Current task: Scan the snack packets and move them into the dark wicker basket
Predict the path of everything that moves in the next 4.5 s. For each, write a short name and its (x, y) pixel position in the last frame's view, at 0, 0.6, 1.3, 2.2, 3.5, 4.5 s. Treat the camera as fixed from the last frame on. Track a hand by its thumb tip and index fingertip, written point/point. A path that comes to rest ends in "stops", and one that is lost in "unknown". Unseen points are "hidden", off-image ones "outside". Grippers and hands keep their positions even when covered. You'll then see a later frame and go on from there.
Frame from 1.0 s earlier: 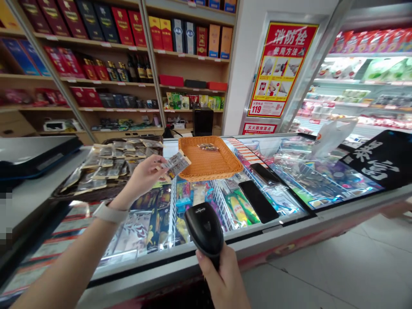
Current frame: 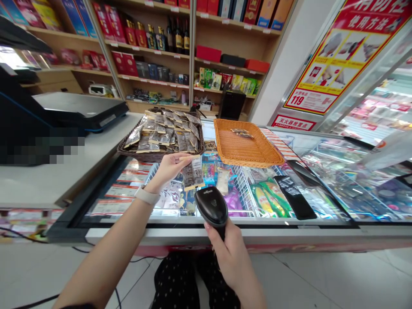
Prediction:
black handheld barcode scanner: (212, 209) (213, 208) (212, 210) (238, 208) hidden (226, 211)
clear snack packet with tan edges: (239, 132) (239, 132) (239, 132) (239, 132) hidden (201, 176)
left hand: (194, 158)/(193, 158) (194, 158)/(194, 158) (194, 157)/(192, 157) (158, 84)/(148, 90) unknown
right hand: (207, 223)/(203, 220) (208, 223)/(204, 217) (207, 225)/(203, 220) (235, 221)/(226, 220) unknown

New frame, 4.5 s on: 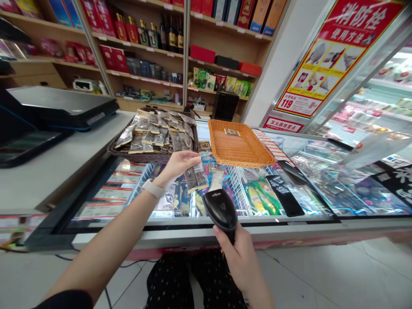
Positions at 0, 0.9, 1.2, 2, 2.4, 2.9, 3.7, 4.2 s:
black handheld barcode scanner: (221, 211) (213, 213) (224, 211) (238, 208) hidden hidden (249, 211) (235, 209)
clear snack packet with tan edges: (196, 177) (195, 180) (195, 158) hidden hidden hidden hidden hidden
clear snack packet with tan edges: (232, 132) (232, 132) (232, 132) (232, 132) (232, 132) (235, 130) (234, 151) (222, 159)
left hand: (204, 162)/(201, 158) (205, 165)/(202, 163) (188, 143)/(183, 138) unknown
right hand: (216, 224)/(211, 221) (208, 226)/(204, 228) (219, 224)/(212, 226) (237, 223)/(226, 226) unknown

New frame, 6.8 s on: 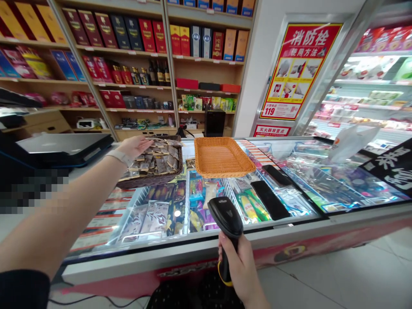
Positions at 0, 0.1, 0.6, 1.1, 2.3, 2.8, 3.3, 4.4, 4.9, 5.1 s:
black handheld barcode scanner: (226, 219) (226, 219) (231, 218) (228, 217) (230, 221) (229, 224) (228, 227) (225, 227) (223, 227) (222, 230)
clear snack packet with tan edges: (191, 163) (191, 163) (191, 163) (190, 165) (159, 142) hidden hidden hidden hidden hidden
clear snack packet with tan edges: hidden hidden hidden hidden hidden hidden hidden (136, 148) (132, 153) (135, 161)
left hand: (146, 138)/(145, 136) (150, 138)/(149, 138) (195, 179)/(199, 181) (197, 182)/(203, 179) (158, 143)/(162, 144) unknown
right hand: (221, 231)/(218, 243) (221, 230)/(218, 242) (226, 229)/(222, 239) (222, 227)/(221, 237) (224, 233)/(222, 244) (221, 238)/(217, 241) (222, 244)/(218, 247) (218, 243)/(216, 248) (216, 244)/(213, 249) (215, 246)/(212, 250)

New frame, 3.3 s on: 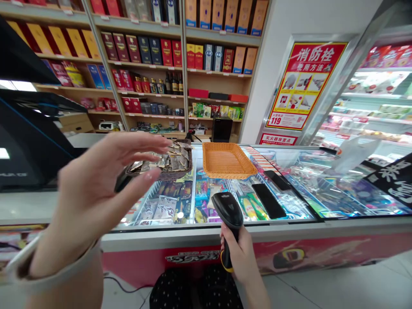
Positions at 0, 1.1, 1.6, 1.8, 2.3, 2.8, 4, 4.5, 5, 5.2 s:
black handheld barcode scanner: (228, 212) (226, 212) (224, 212) (223, 214) (214, 216) (192, 212) (195, 210) (193, 214) (199, 216) (208, 220)
clear snack packet with tan edges: hidden (156, 147) (154, 151) (156, 157) (171, 176) (171, 178) (180, 185) (179, 185) (179, 183) (188, 178)
left hand: (156, 160)/(161, 139) (156, 150)/(161, 147) (156, 159)/(159, 151) (160, 166)/(162, 160) (168, 184)/(164, 176) (174, 187)/(173, 184) (180, 189)/(179, 186) (179, 189)/(177, 186) (180, 191)/(178, 184) (189, 181)/(184, 183)
right hand: (222, 222)/(219, 229) (220, 222)/(217, 229) (218, 223)/(216, 230) (217, 224)/(215, 231) (207, 227)/(208, 232) (184, 223)/(188, 225) (187, 220)/(191, 222) (185, 222)/(188, 222) (193, 225)/(194, 228) (201, 227)/(203, 234)

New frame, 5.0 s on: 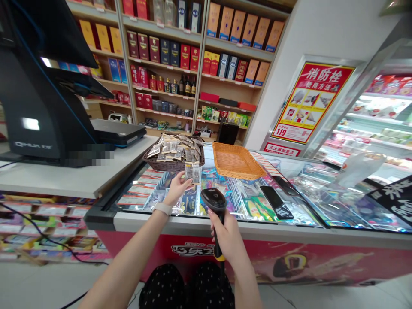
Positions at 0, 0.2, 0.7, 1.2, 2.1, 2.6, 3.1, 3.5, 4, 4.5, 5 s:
black handheld barcode scanner: (214, 203) (223, 208) (232, 210) (233, 209) (224, 210) (231, 210) (228, 208) (221, 210) (215, 211) (216, 212) (217, 214)
clear snack packet with tan edges: (193, 173) (202, 170) (221, 162) (229, 166) stops
clear snack packet with tan edges: hidden hidden hidden hidden hidden (199, 175) (197, 177) (197, 181) (199, 179) (200, 182) (202, 184)
left hand: (195, 180)/(191, 175) (204, 172)/(197, 174) (226, 162)/(223, 164) (213, 168)/(216, 164) unknown
right hand: (210, 210)/(208, 215) (218, 213)/(217, 222) (228, 215)/(226, 225) (227, 216)/(225, 226) (220, 218)/(215, 221) (225, 219)/(222, 227) (222, 217)/(220, 227) (216, 220)/(214, 229) (209, 220)/(208, 227) stops

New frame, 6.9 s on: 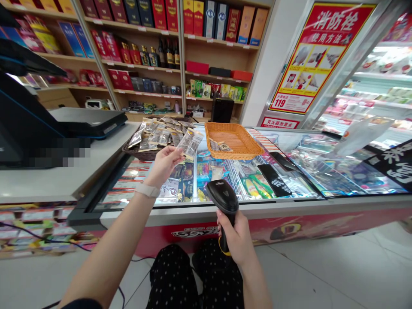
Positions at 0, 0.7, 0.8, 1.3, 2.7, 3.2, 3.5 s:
black handheld barcode scanner: (223, 198) (214, 190) (213, 190) (212, 191) (218, 195) (199, 187) (191, 193)
clear snack packet with tan edges: (190, 142) (198, 160) (198, 160) (198, 161) (215, 146) stops
clear snack packet with tan edges: hidden hidden hidden hidden (165, 133) (173, 148) (175, 165)
left hand: (183, 149)/(177, 152) (198, 173)/(194, 165) (197, 172)/(194, 165) (198, 172)/(194, 166) (178, 143)/(173, 139) (172, 153)/(165, 146) (173, 171)/(169, 165)
right hand: (217, 209)/(212, 210) (208, 202)/(207, 198) (207, 203)/(207, 199) (207, 202)/(206, 198) (213, 205)/(210, 208) (195, 201)/(191, 200) (186, 205)/(186, 202)

